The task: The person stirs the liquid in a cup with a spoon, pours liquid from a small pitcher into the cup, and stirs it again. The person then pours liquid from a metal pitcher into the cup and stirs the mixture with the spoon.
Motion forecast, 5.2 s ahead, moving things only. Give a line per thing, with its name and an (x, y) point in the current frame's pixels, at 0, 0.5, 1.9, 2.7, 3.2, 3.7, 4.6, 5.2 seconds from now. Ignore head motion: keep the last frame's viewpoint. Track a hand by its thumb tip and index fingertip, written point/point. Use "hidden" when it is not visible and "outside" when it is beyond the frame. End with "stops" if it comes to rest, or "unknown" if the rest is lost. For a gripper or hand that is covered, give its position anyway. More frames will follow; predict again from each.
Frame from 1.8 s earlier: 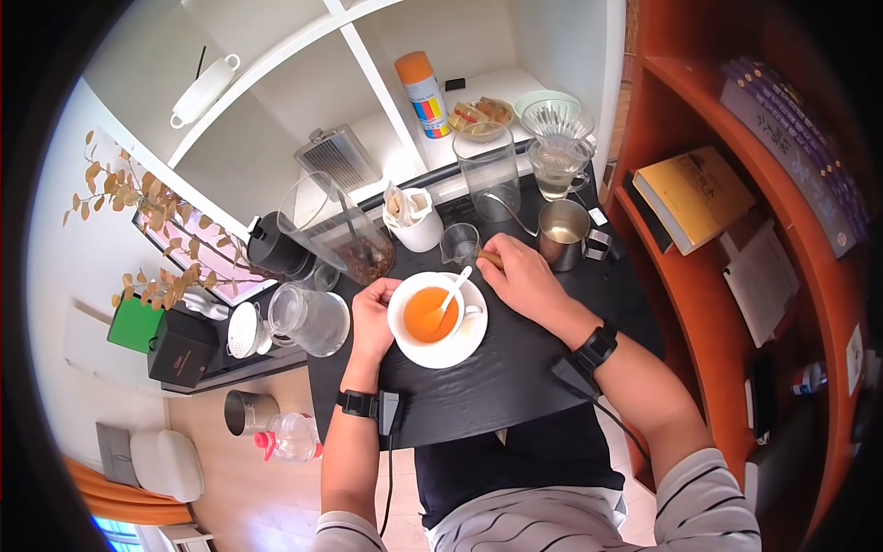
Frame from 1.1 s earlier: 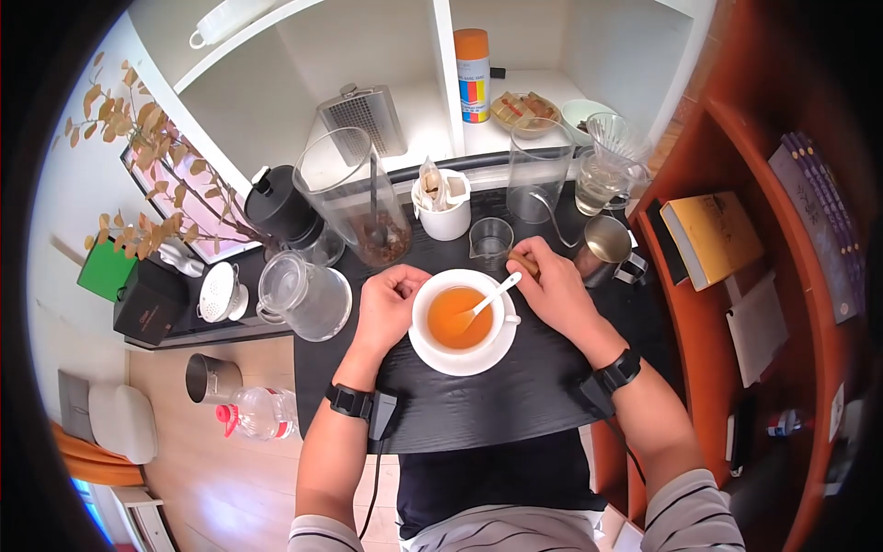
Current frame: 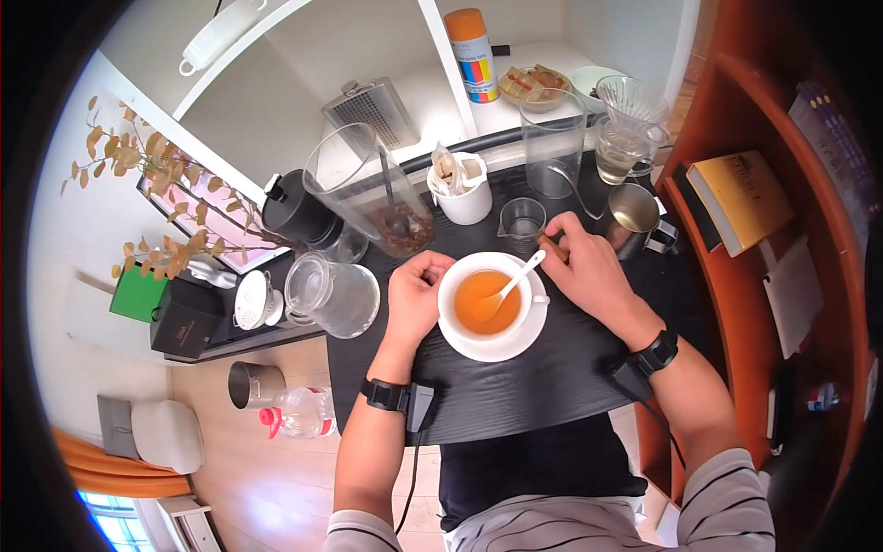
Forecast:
white ceramic spoon: (508, 287) (508, 287) (508, 287) (508, 287) (509, 272) (511, 295) (499, 269) (507, 295)
right hand: (544, 248)/(555, 232) (541, 251)/(558, 237) (539, 249)/(546, 230) (546, 253)/(548, 242) (533, 265)/(523, 260) (535, 267)/(522, 273) (541, 256)/(523, 258) (537, 255)/(521, 266)

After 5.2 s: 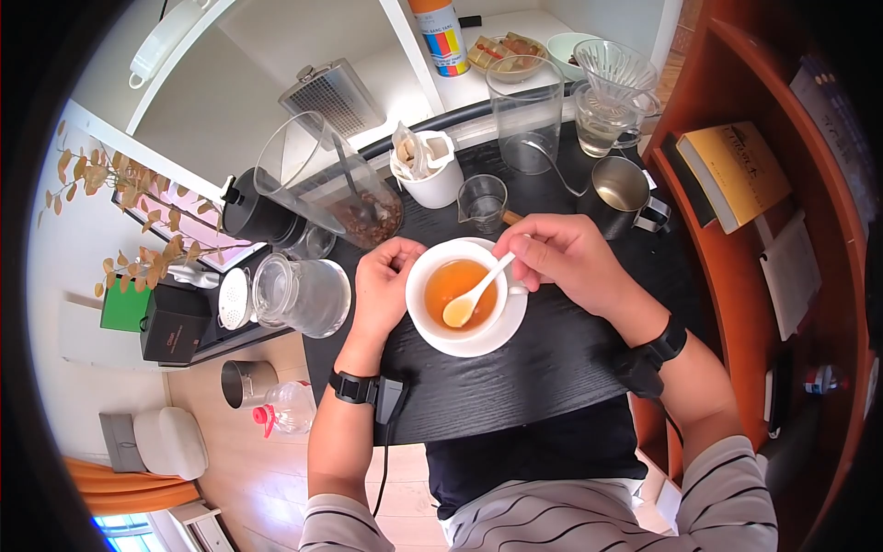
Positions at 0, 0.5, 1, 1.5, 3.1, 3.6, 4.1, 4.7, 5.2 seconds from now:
white ceramic spoon: (479, 288) (480, 266) (478, 251) (485, 293) (481, 286) (466, 261) (479, 282) (484, 281) (471, 250)
right hand: (510, 243)/(493, 255) (508, 250)/(492, 251) (527, 223)/(504, 231) (508, 255)/(494, 264) (507, 253)/(491, 262) (511, 244)/(489, 244) (515, 238)/(494, 255) (509, 248)/(494, 258) (524, 226)/(499, 234)

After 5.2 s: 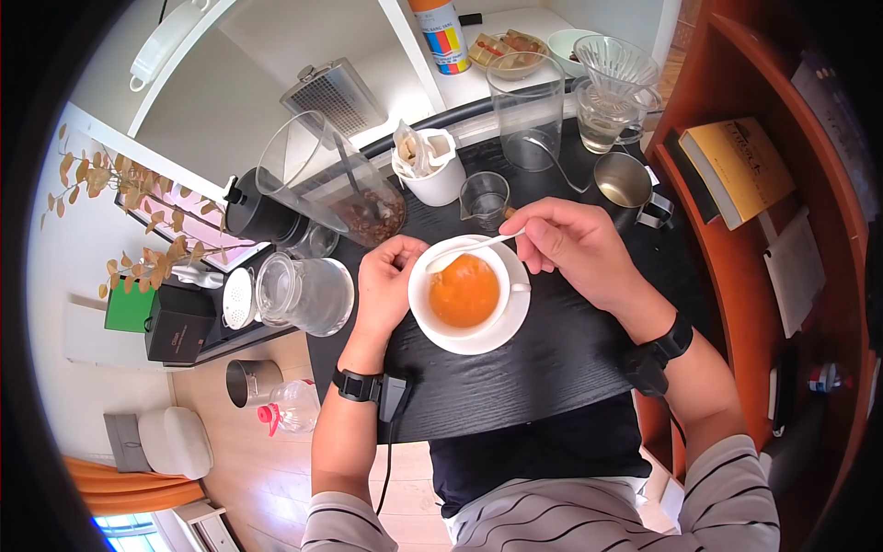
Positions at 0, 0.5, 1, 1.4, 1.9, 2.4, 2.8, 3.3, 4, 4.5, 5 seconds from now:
white ceramic spoon: (473, 247) (491, 286) (482, 232) (489, 275) (504, 264) (484, 263) (493, 282) (466, 275) (493, 285) (498, 268) (487, 270)
right hand: (526, 223)/(500, 231) (513, 241)/(499, 257) (537, 214)/(509, 220) (513, 246)/(499, 257) (547, 200)/(520, 230) (517, 243)/(501, 249) (523, 224)/(505, 251) (514, 250)/(489, 263) (517, 234)/(505, 258) (536, 214)/(517, 242) (514, 244)/(499, 256)

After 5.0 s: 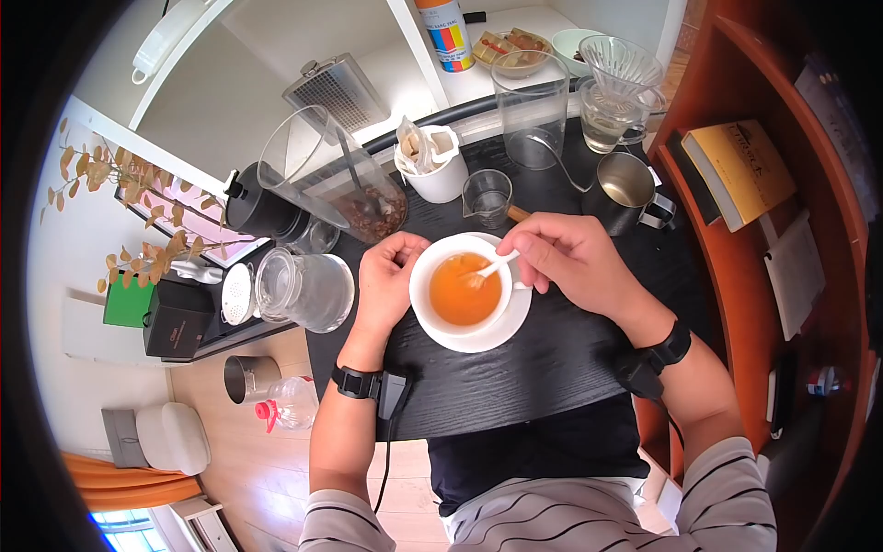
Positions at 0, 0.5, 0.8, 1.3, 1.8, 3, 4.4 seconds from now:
white ceramic spoon: (490, 268) (489, 282) (464, 277) (478, 253) (490, 285) (501, 276) (486, 241)
right hand: (517, 242)/(502, 253) (528, 222)/(509, 246) (517, 246)/(491, 260) (523, 240)/(497, 239) (522, 233)/(507, 254) (538, 205)/(521, 234) (549, 199)/(523, 221)

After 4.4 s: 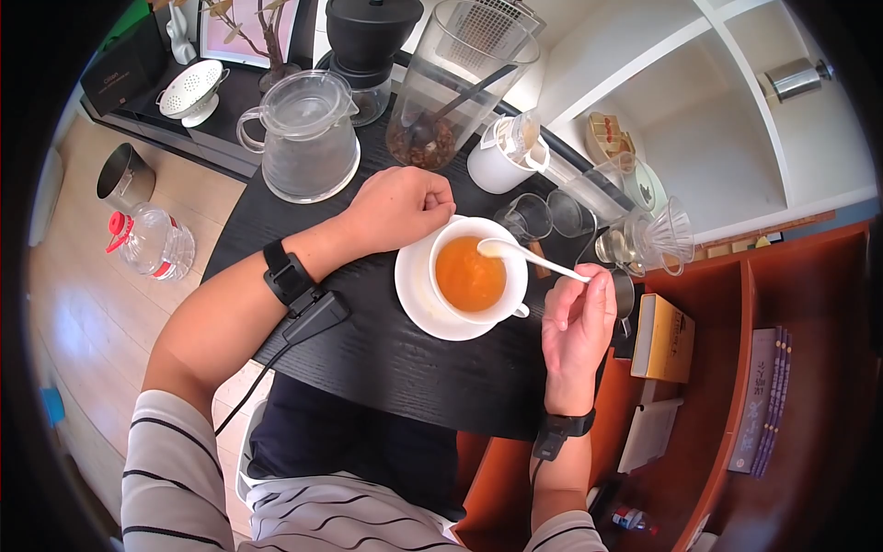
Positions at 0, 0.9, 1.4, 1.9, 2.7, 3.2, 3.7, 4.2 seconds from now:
white ceramic spoon: (530, 257) (514, 286) (516, 251) (501, 290) (502, 272) (519, 264) (508, 264) (509, 275)
right hand: (605, 273)/(574, 270) (588, 267)/(558, 270) (584, 275)/(557, 264) (572, 270)/(542, 277) (561, 274)/(537, 274) (597, 271)/(567, 270) (565, 275)/(540, 268) (587, 272)/(556, 275)

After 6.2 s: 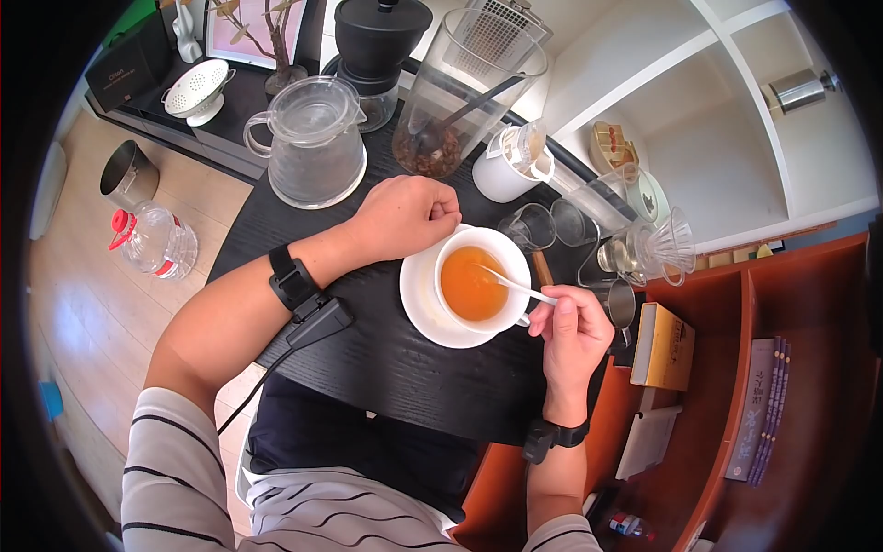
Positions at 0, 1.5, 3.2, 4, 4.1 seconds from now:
right hand: (566, 295)/(546, 287) (563, 287)/(546, 282) (549, 284)/(535, 292) (560, 288)/(544, 279) (554, 291)/(540, 280)

